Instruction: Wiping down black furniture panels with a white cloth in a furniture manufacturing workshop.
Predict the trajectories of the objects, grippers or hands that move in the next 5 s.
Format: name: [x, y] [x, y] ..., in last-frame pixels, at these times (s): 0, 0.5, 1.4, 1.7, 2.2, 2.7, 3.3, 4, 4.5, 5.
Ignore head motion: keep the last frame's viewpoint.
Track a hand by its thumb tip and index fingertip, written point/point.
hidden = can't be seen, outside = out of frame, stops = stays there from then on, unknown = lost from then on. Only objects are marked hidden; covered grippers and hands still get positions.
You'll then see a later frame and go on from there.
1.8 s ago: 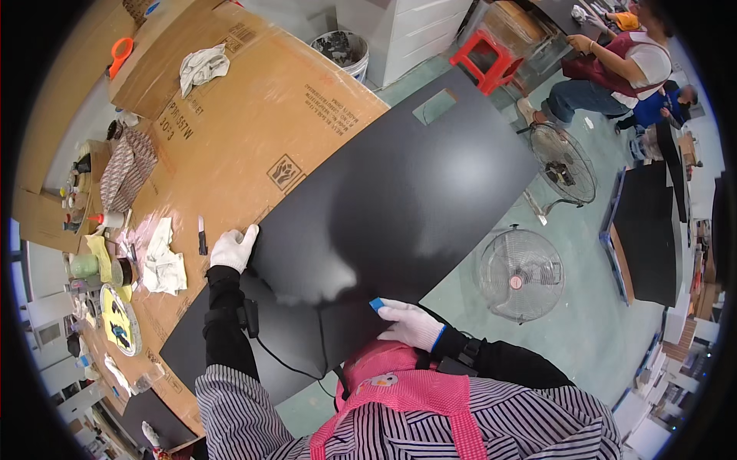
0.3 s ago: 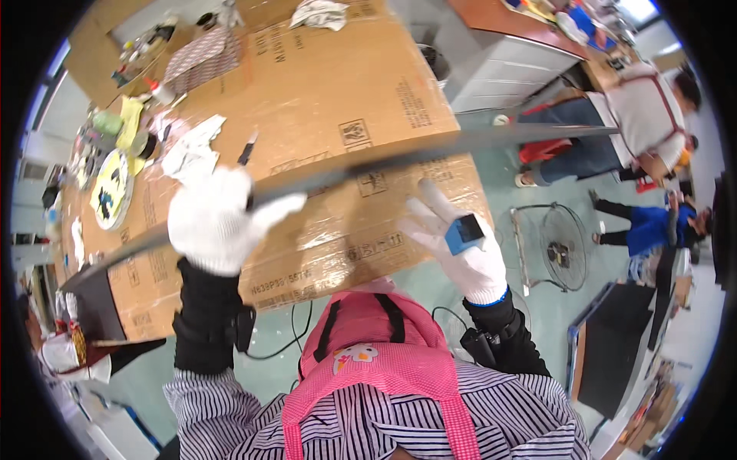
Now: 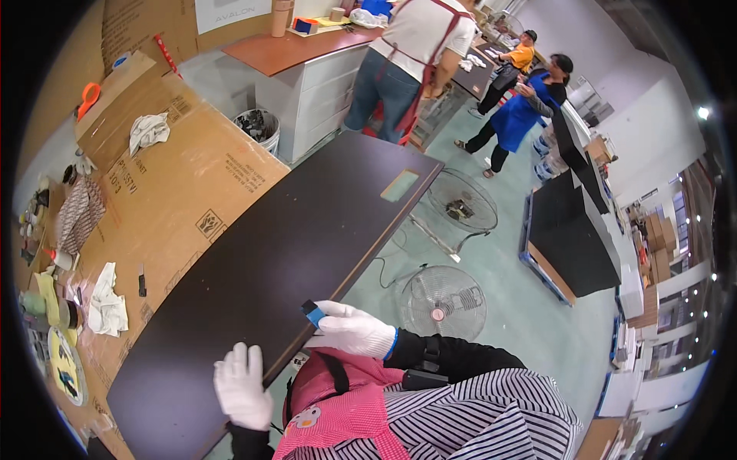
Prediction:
black furniture panel with cutout: [265, 276] [258, 293] [293, 267] [286, 271] [283, 265] [294, 253] [295, 262] [295, 264] [278, 320] [278, 320]
small blue block: [313, 313] [309, 338] [336, 194] [344, 193] [338, 196] [341, 192] [307, 173] [334, 206] [224, 247] [120, 357]
left hand: [261, 387]/[253, 352] [272, 381]/[268, 360] [274, 254]/[260, 231] [240, 253]/[218, 244] [241, 247]/[220, 240] [261, 232]/[238, 221] [255, 246]/[233, 240] [255, 240]/[235, 233] [155, 284]/[145, 284] [171, 454]/[172, 451]
right hand: [323, 321]/[302, 307] [315, 340]/[300, 331] [330, 207]/[317, 210] [337, 205]/[328, 210] [334, 209]/[324, 211] [333, 216]/[328, 212] [311, 182]/[298, 189] [340, 213]/[329, 221] [244, 243]/[238, 242] [134, 348]/[137, 342]

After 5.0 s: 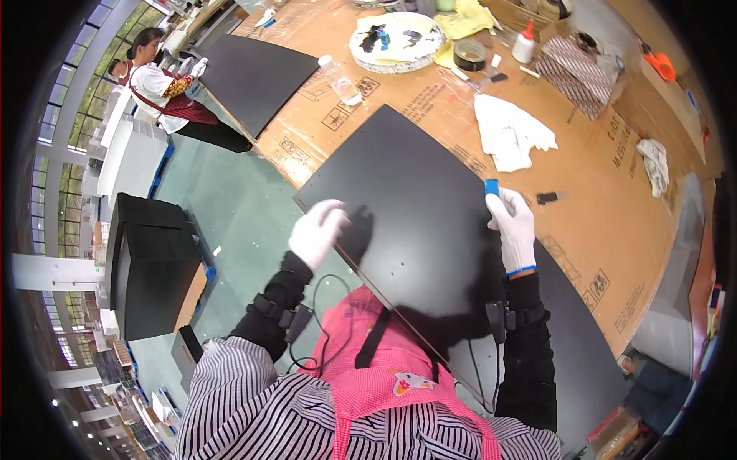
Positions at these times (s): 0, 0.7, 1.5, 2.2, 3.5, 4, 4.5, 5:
black furniture panel with cutout: [466, 287] [443, 257] stops
small blue block: [492, 189] [421, 88] stops
white wiping cloth: [511, 131] [511, 131] [492, 239] [394, 123] [530, 317] [422, 212] [494, 291] [460, 284]
left hand: [343, 212]/[344, 208] [308, 209]/[308, 228] [336, 163]/[342, 135] [341, 159]/[347, 134] [332, 157]/[341, 132] [329, 148]/[337, 127] [332, 151]/[340, 129] [328, 145]/[337, 127]
right hand: [492, 196]/[493, 194] [429, 103]/[454, 99] [485, 235]/[518, 218] [365, 129]/[377, 109] [545, 291]/[558, 305] [409, 201]/[424, 196] [488, 263]/[520, 269] [453, 261]/[460, 271]

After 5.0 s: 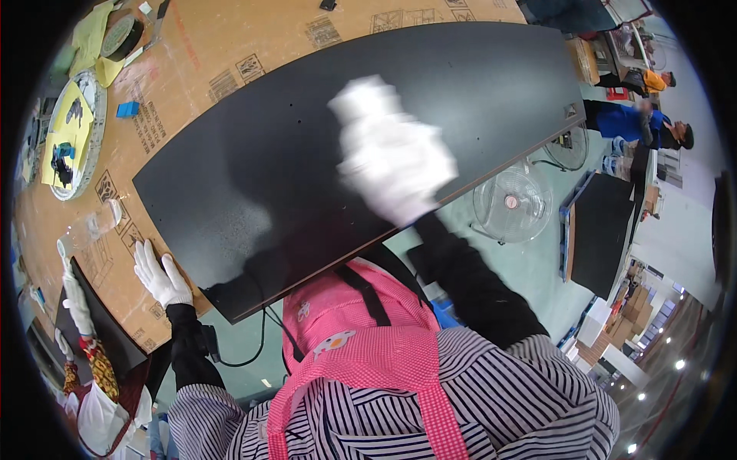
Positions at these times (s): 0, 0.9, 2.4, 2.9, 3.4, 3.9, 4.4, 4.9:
white wiping cloth: [389, 140] [437, 135] [149, 153] [248, 305] [241, 249] [189, 193] [363, 76] [349, 197]
left hand: [164, 254]/[146, 238] [162, 255]/[144, 239] [174, 246]/[158, 229] [170, 244]/[152, 231] [193, 241]/[164, 223] [197, 246]/[168, 225] [198, 244]/[173, 220] [182, 251]/[159, 229]
right hand: [358, 138]/[372, 134] [405, 128]/[402, 128] [138, 183]/[126, 152] [245, 324]/[238, 315] [248, 257]/[228, 233] [170, 194]/[173, 194] [358, 58]/[372, 41] [341, 200]/[334, 184]

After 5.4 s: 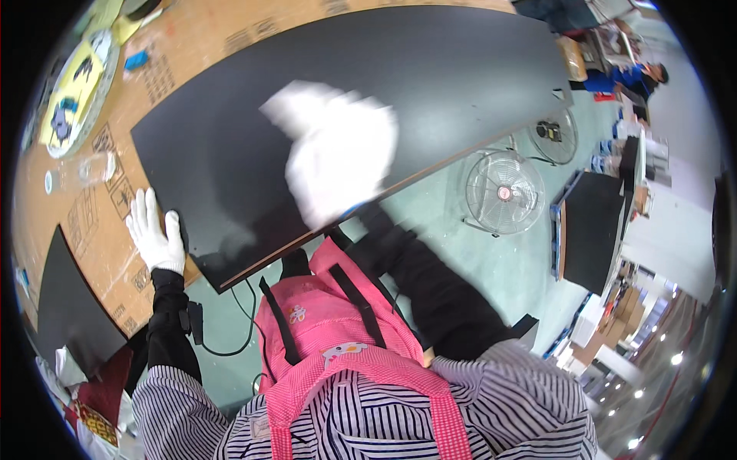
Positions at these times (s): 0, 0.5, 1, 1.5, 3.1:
white wiping cloth: [334, 138] [509, 101] [443, 112] [546, 75] [442, 34]
left hand: [169, 212]/[149, 189] [207, 225]/[176, 199] [329, 163]/[306, 129] [320, 161]/[295, 130] [321, 147]/[282, 141]
right hand: [318, 130]/[334, 128] [504, 90]/[512, 84] [437, 106]/[436, 100] [545, 68]/[553, 64] [445, 42]/[442, 42]

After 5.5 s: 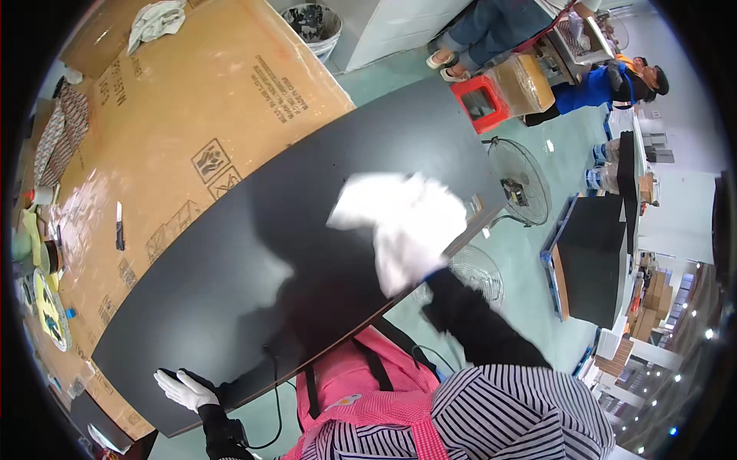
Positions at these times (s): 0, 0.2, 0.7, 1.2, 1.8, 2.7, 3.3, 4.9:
white wiping cloth: [397, 213] [459, 129] [428, 211] [493, 167] [492, 164] [457, 86] [462, 93] [486, 169]
right hand: [405, 208]/[426, 182] [458, 118]/[471, 106] [423, 189]/[427, 177] [483, 154]/[487, 144] [483, 151]/[485, 135] [449, 75]/[455, 72] [462, 83]/[465, 83] [483, 162]/[492, 158]

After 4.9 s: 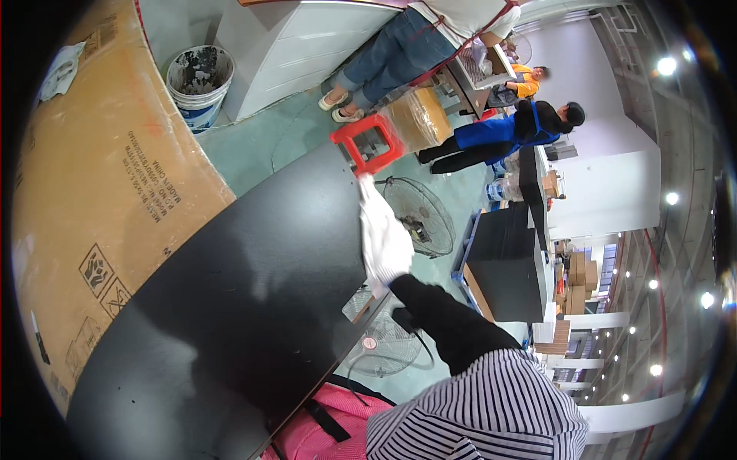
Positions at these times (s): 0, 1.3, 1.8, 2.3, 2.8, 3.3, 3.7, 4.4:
white wiping cloth: [378, 230] [294, 324] [282, 243] [338, 250] [274, 383] [293, 372] [366, 236] [375, 248]
right hand: [373, 224]/[382, 216] [289, 338]/[291, 320] [250, 262]/[258, 232] [323, 248]/[338, 218] [261, 421]/[230, 421] [263, 402]/[265, 381] [365, 224]/[387, 212] [380, 241]/[404, 230]

